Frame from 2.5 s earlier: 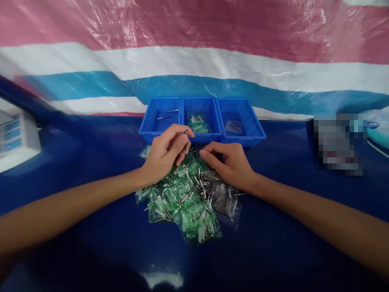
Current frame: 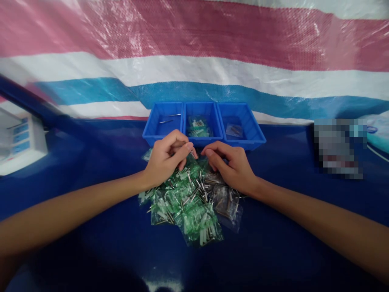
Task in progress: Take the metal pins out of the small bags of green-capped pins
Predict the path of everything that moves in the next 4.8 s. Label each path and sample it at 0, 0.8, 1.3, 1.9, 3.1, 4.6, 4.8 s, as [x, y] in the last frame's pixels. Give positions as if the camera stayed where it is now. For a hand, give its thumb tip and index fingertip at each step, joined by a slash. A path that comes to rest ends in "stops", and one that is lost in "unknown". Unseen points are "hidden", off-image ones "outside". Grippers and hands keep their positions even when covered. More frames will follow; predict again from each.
small metal pin: [193, 151] [197, 153] [199, 154] hidden [202, 150] stops
left hand: [194, 145]/[188, 150] [200, 150]/[198, 158] [202, 151]/[197, 150] [200, 150]/[199, 158] [200, 149]/[196, 159] [198, 149]/[199, 155] [199, 149]/[198, 155]

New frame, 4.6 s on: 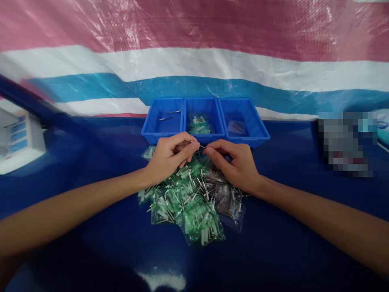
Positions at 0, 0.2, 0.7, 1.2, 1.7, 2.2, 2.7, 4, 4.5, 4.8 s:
small metal pin: [202, 147] [201, 147] [201, 150] [202, 150] [202, 150] [202, 149] [202, 149] [200, 146] [188, 139] [192, 140]
left hand: [199, 146]/[199, 152] [200, 146]/[199, 153] [202, 147]/[199, 155] [202, 147]/[199, 156] [203, 147]/[199, 156] [203, 148]/[200, 156] [201, 147]/[198, 156] [198, 142]/[203, 147] [191, 137]/[194, 146] [194, 139]/[199, 144]

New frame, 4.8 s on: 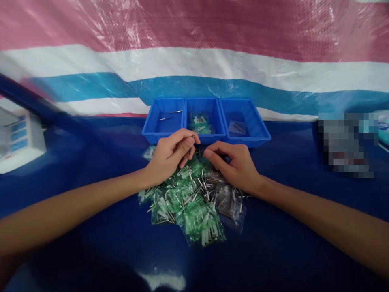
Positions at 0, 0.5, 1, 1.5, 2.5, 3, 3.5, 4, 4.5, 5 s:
small metal pin: [193, 140] [200, 143] [200, 143] [202, 145] hidden hidden hidden hidden [201, 145] [203, 148]
left hand: [195, 139]/[200, 144] [200, 144]/[204, 146] [199, 145]/[204, 147] [202, 146]/[204, 149] [203, 148]/[204, 151] [204, 148]/[204, 152] [204, 149]/[204, 153] [204, 149]/[204, 153] [203, 148]/[207, 144] [203, 148]/[205, 145]

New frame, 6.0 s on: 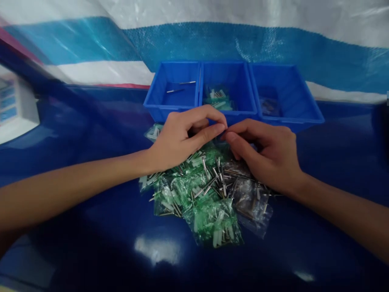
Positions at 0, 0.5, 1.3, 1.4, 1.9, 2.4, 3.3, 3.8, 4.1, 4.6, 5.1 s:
small metal pin: hidden hidden hidden hidden [227, 124] [225, 126] [213, 121] [215, 124] [218, 125] [224, 127] [226, 119]
left hand: [227, 128]/[228, 130] [225, 127]/[229, 123] [223, 126]/[227, 123] [223, 126]/[227, 123] [227, 126]/[227, 123] [227, 124]/[221, 132] [211, 110]/[218, 121] [217, 110]/[216, 124] [214, 108]/[217, 123] [225, 127]/[221, 118] [225, 127]/[222, 124]
right hand: [227, 135]/[226, 144] [228, 134]/[223, 137] [222, 137]/[218, 142] [223, 137]/[216, 141] [238, 128]/[230, 133] [228, 132]/[221, 138] [227, 133]/[220, 140] [227, 134]/[221, 141] [226, 133]/[222, 141] [229, 132]/[222, 128] [246, 123]/[237, 130]

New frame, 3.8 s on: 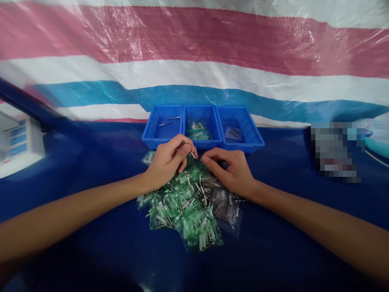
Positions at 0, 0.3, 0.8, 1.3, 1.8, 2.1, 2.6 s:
small metal pin: [193, 154] [195, 154] [200, 155] [200, 150] [200, 154] [197, 154] [192, 154]
left hand: [193, 146]/[194, 154] [191, 145]/[195, 153] [200, 156]/[196, 149] [200, 155]/[198, 154] [196, 150]/[202, 153] [191, 146]/[199, 152] [190, 144]/[196, 148]
right hand: [203, 159]/[200, 164] [202, 159]/[201, 164] [204, 158]/[199, 155] [212, 153]/[208, 156] [203, 159]/[203, 165] stops

